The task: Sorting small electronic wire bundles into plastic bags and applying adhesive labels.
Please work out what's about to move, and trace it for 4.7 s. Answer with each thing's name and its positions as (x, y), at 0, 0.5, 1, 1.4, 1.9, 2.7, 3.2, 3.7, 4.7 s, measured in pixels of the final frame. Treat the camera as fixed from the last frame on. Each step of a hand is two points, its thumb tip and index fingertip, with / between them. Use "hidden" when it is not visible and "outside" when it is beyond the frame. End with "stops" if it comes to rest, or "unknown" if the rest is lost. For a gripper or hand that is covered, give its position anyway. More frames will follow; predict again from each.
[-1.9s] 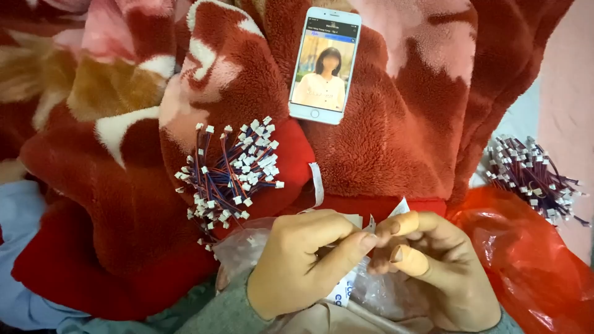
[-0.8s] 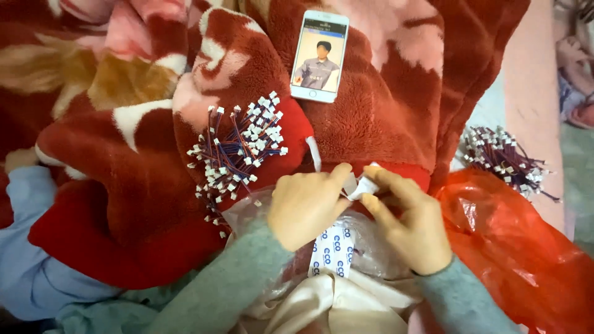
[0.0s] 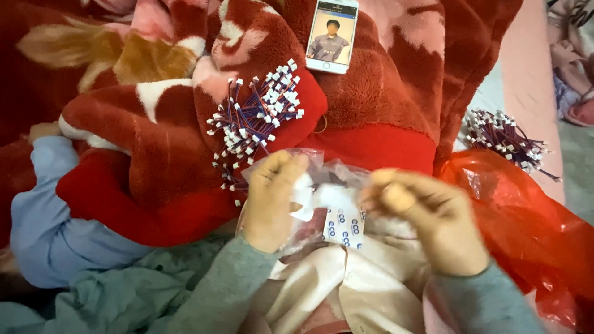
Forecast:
white paper wrapper scraps: (303, 197) (300, 207) (442, 239) hidden hidden hidden outside hidden hidden
white bandage wrapper with blue eco print: (343, 225) (343, 225) (343, 225) (343, 225) (343, 225) (343, 225) (343, 225) (343, 225) (332, 208)
left hand: (299, 162)/(294, 181) (298, 170)/(292, 164) (438, 251)/(443, 216) (506, 261)/(496, 234) (566, 277)/outside (493, 232)/(494, 240) unknown
right hand: (390, 193)/(374, 177) (364, 224)/(378, 182) (427, 195)/(381, 185) (463, 207)/(447, 208) (538, 203)/(519, 210) (503, 203)/(493, 198) unknown

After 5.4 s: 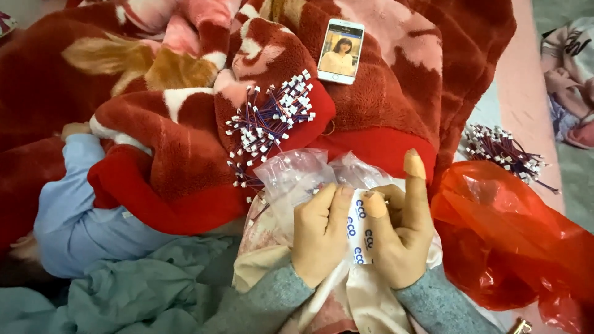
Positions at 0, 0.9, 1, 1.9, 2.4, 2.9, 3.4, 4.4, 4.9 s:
white bandage wrapper with blue eco print: (359, 227) (382, 205) (383, 206) (378, 211) (374, 213) (308, 214) (316, 198) stops
tan adhesive bandage: hidden hidden hidden hidden hidden (381, 206) (376, 215) (362, 203) (372, 231)
left hand: (345, 192)/(347, 209) (368, 215)/(369, 209) (370, 221)/(373, 212) (365, 223)/(367, 223) (359, 219)/(359, 220) (302, 193)/(304, 196) (380, 228)/(378, 201) (360, 210)/(362, 178) (367, 226)/(379, 221)
right hand: (374, 202)/(413, 157) (408, 208)/(442, 149) (398, 219)/(435, 157) (383, 223)/(416, 163) (385, 224)/(416, 169) (422, 217)/(437, 162) (410, 219)/(426, 163) (371, 226)/(384, 172) (390, 210)/(396, 168)

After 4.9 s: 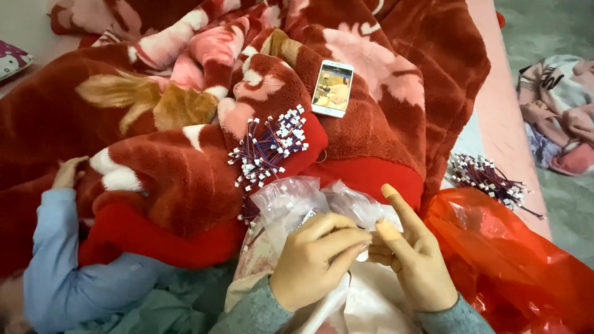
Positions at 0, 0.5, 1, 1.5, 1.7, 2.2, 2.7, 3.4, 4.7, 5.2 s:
tan adhesive bandage: (363, 250) (384, 222) (380, 224) (370, 227) (369, 230) (365, 214) (377, 229) (385, 244) (377, 239) (390, 245)
large bundle of wires with white connectors: (267, 148) (267, 148) (267, 148) (267, 148) (267, 148) (267, 148) (267, 148) (267, 148) (284, 128) (357, 144)
left hand: (357, 246)/(368, 241) (359, 249)/(367, 245) (363, 237)/(362, 228) (365, 249)/(359, 229) (357, 245)/(357, 231) (355, 231)/(351, 227) (363, 244)/(363, 233) (369, 255)/(356, 248) (282, 144)/(272, 128) (337, 160)/(344, 134)
right hand: (380, 230)/(385, 190) (412, 205)/(427, 176) (396, 213)/(413, 175) (382, 229)/(398, 180) (384, 226)/(396, 177) (378, 241)/(395, 185) (393, 227)/(403, 184) (401, 233)/(379, 204) (400, 225)/(387, 202) (404, 229)/(385, 206)

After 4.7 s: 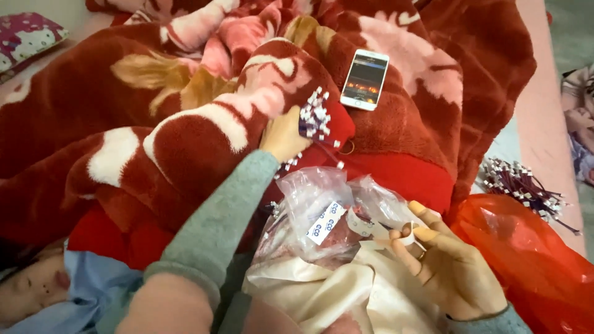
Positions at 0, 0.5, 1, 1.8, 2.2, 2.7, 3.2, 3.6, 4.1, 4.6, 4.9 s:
tan adhesive bandage: (399, 241) (413, 249) (447, 247) (511, 244) (528, 259) (506, 258) (454, 254) (425, 234) (396, 248) (384, 267) (383, 265)
large bundle of wires with white connectors: (311, 122) (384, 144) (357, 148) stops
small bunch of wires with white connectors: (274, 209) hidden hidden (255, 217) (231, 188) (271, 201) (233, 168) hidden hidden hidden hidden
left hand: (307, 139)/(298, 123) (362, 159)/(371, 133) (255, 216)/(267, 191) (246, 235)/(250, 223) (215, 212)/(227, 201) (277, 222)/(279, 212) (240, 194)/(242, 186) (345, 161)/(363, 125) (384, 257)/(396, 246) (375, 292)/(384, 263) (376, 247)/(375, 248)
right hand: (426, 229)/(413, 205) (429, 233)/(411, 209) (419, 235)/(404, 204) (536, 244)/(518, 207) (568, 252)/(557, 222) (525, 238)/(496, 239) (480, 245)/(461, 217) (454, 235)/(429, 208) (429, 236)/(401, 206) (417, 250)/(399, 206) (419, 250)/(405, 202)

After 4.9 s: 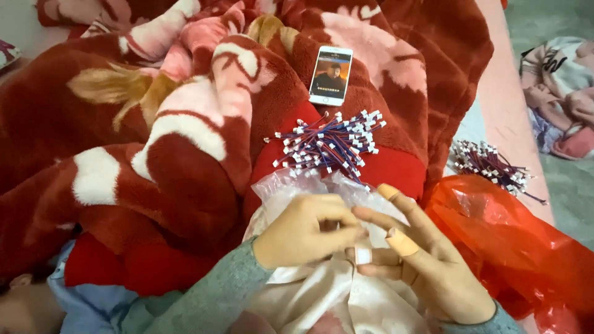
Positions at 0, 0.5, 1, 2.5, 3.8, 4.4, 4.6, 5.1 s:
tan adhesive bandage: (363, 253) (368, 241) (369, 231) (369, 231) (359, 218) (356, 205) (358, 213) (362, 219)
left hand: (356, 237)/(354, 238) (335, 201)/(334, 211) (349, 235)/(350, 237) (363, 248)/(357, 244) (362, 236)/(364, 236) (358, 214)/(363, 212) (358, 214)/(362, 210) (350, 214)/(349, 230)
right hand: (395, 235)/(381, 190) (404, 229)/(398, 172) (406, 226)/(400, 168) (399, 233)/(393, 173) (430, 221)/(432, 170) (371, 247)/(395, 182) (369, 245)/(389, 182) (376, 247)/(386, 183)

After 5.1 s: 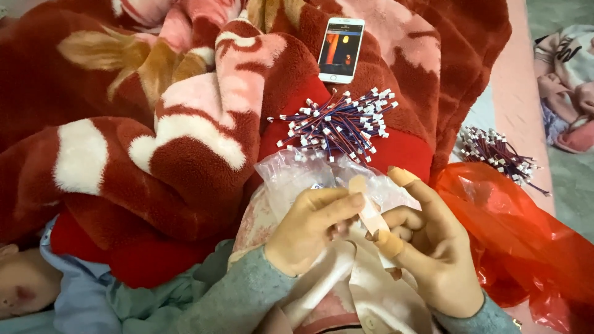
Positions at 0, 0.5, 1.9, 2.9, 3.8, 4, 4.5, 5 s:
tan adhesive bandage: (368, 209) (371, 214) (366, 217) (356, 205) (355, 206) (351, 210) (358, 210) (358, 218)
left hand: (356, 203)/(354, 219) (357, 206)/(359, 218) (371, 221)/(369, 237) (363, 217)/(359, 223) (363, 217)/(362, 225) (362, 218)/(366, 216) (366, 222)/(360, 226) (365, 227)/(360, 231)
right hand: (382, 238)/(396, 171) (378, 239)/(387, 170) (373, 247)/(376, 182) (373, 247)/(396, 176) (378, 281)/(396, 191) (376, 292)/(419, 212) (382, 301)/(442, 264) (392, 287)/(436, 210)

